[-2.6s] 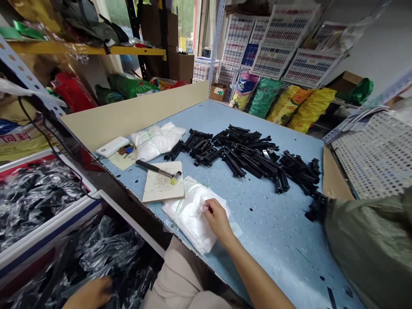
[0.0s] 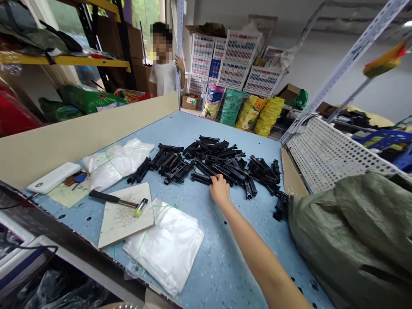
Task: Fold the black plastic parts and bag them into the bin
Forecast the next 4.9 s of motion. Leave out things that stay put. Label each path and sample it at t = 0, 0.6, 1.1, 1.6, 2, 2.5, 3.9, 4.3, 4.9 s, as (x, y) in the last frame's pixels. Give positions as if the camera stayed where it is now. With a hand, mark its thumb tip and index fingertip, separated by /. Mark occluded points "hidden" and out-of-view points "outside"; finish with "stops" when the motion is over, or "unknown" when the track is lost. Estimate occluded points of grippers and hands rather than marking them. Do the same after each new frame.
black plastic folding part: (203, 179) (225, 201) (257, 247) (269, 263) (261, 261) outside stops
black plastic folding part: hidden hidden hidden hidden (254, 187) (268, 215) (242, 298) stops
black plastic folding part: hidden hidden hidden hidden hidden hidden (260, 189) (248, 202) (222, 231)
right hand: (212, 186)/(210, 179) (225, 213)/(224, 213) (242, 263)/(231, 267) (243, 237)/(238, 244) (243, 235)/(240, 241) (269, 222)/(264, 213) (261, 195)/(254, 195) (248, 239)/(241, 232) (225, 261)/(224, 263)

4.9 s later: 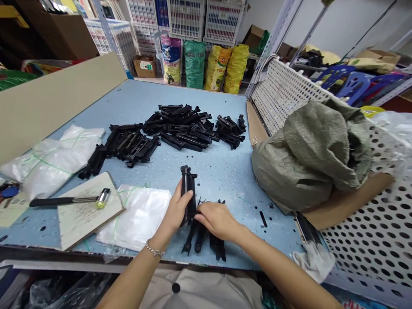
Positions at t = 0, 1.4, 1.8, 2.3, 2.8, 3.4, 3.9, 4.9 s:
black plastic folding part: (188, 194) (205, 225) stops
black plastic folding part: hidden (194, 198) (193, 206) (175, 236) (191, 223) (187, 227) (184, 219) (191, 229)
black plastic folding part: hidden hidden hidden hidden hidden hidden (189, 148) (188, 156)
left hand: (190, 192)/(187, 182) (201, 200)/(193, 186) (198, 208)/(191, 189) (191, 209)/(193, 208) (196, 213)/(187, 196) (193, 213)/(184, 196) (184, 199)/(184, 193) (184, 196)/(176, 184)
right hand: (196, 217)/(198, 218) (209, 195)/(207, 191) (204, 192)/(203, 205) (199, 212)/(203, 210) (199, 200)/(202, 213) (196, 195)/(197, 211) (188, 237)/(194, 237) (197, 167)/(198, 167)

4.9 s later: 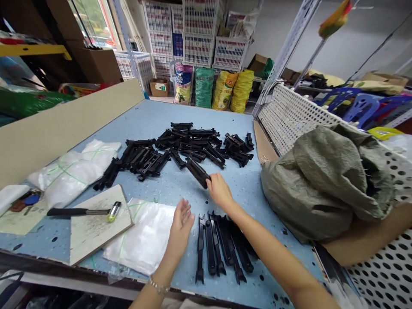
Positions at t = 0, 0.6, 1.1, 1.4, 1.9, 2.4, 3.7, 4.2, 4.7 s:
black plastic folding part: (242, 243) (242, 243) (240, 237) (246, 223) stops
black plastic folding part: (202, 249) (202, 249) (202, 249) (202, 249) (202, 249) (202, 249) (202, 249) (202, 249) (212, 247)
black plastic folding part: (199, 173) (204, 235) (191, 244) (197, 238) (195, 241) (172, 232) (152, 257) (145, 242) outside
clear plastic bag: hidden hidden hidden hidden hidden (152, 236) (147, 242) (154, 235) outside
left hand: (193, 213)/(185, 200) (208, 229)/(196, 200) (197, 229)/(193, 216) (199, 222)/(193, 208) (167, 240)/(163, 244) (156, 234)/(150, 238) (134, 245)/(142, 228) (157, 279)/(173, 239) outside
right hand: (207, 183)/(207, 183) (214, 205)/(213, 215) (229, 240)/(229, 230) (222, 245)/(222, 223) (202, 249)/(201, 242) (188, 241)/(182, 237) (174, 257)/(171, 267) (159, 261)/(160, 251) (223, 252)/(224, 247)

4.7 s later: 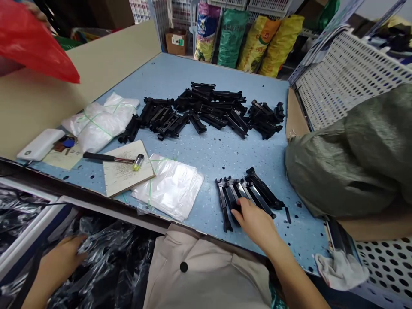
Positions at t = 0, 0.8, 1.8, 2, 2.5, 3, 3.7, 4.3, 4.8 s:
black plastic folding part: (242, 194) (242, 194) (242, 194) (242, 194) (242, 194) (239, 199) (210, 183) (199, 179) (180, 187)
black plastic folding part: (228, 203) (199, 180) (183, 173) (187, 189) (183, 187) (102, 235) hidden hidden hidden
clear plastic bag: hidden (174, 186) (169, 185) (174, 186) (184, 187) (104, 236) hidden hidden hidden
clear plastic bag: hidden hidden hidden hidden hidden hidden (176, 182) (175, 187) (182, 188)
left hand: (88, 245)/(94, 241) (177, 185)/(167, 186) (164, 185)/(159, 187) (161, 186)/(170, 179) (181, 221)/(199, 201) (108, 237)/(113, 229) (178, 180)/(175, 183) (165, 182)/(171, 180) (187, 217)/(200, 196)
right hand: (236, 210)/(237, 207) (199, 192)/(195, 187) (186, 187)/(185, 182) (190, 202)/(188, 202) (186, 203)/(187, 202) (242, 203)/(242, 196) (211, 195)/(207, 193) (199, 193)/(197, 194) (189, 202)/(187, 200)

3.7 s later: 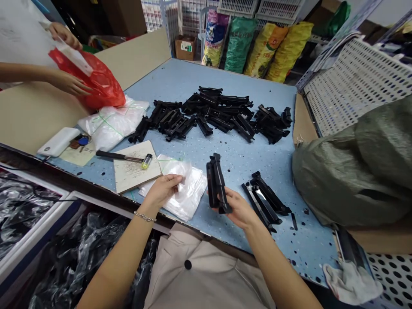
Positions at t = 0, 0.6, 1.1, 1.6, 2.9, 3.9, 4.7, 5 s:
black plastic folding part: (261, 206) (261, 206) (261, 206) (260, 206) (192, 170) (199, 197) (197, 199) (160, 206)
black plastic folding part: (218, 184) (208, 178) (189, 186) (107, 227) hidden hidden hidden hidden
clear plastic bag: (183, 182) (182, 187) (189, 188) (107, 229) hidden hidden hidden hidden
clear plastic bag: hidden hidden hidden hidden (181, 188) (182, 186) (189, 188) (154, 203)
left hand: (185, 180)/(182, 182) (173, 181)/(179, 180) (193, 217)/(207, 196) (113, 229)/(115, 226) (187, 184)/(180, 185) (169, 185)/(178, 174) (184, 209)/(197, 185) (161, 238)/(171, 225)
right hand: (217, 196)/(213, 194) (206, 194)/(203, 194) (195, 201)/(194, 200) (262, 208)/(261, 201) (194, 183)/(191, 184) (203, 207)/(199, 208) (196, 202)/(193, 203) (201, 218)/(195, 203)

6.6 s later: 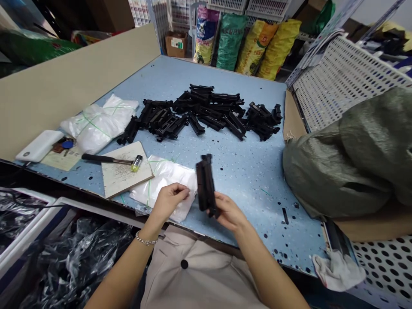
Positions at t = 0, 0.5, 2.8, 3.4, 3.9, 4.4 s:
black plastic folding part: (206, 185) (202, 177) hidden hidden hidden hidden
black plastic folding part: hidden hidden (177, 146) (210, 159) (231, 205) (228, 198)
bunch of black plastic parts: (162, 120) (162, 120) (208, 125) (234, 139) stops
left hand: (189, 192)/(187, 193) (175, 191)/(187, 189) (209, 141)/(200, 131) (215, 159)/(211, 153) (238, 204)/(235, 173) (235, 194)/(229, 173)
right hand: (209, 198)/(204, 197) (204, 190)/(203, 190) unknown

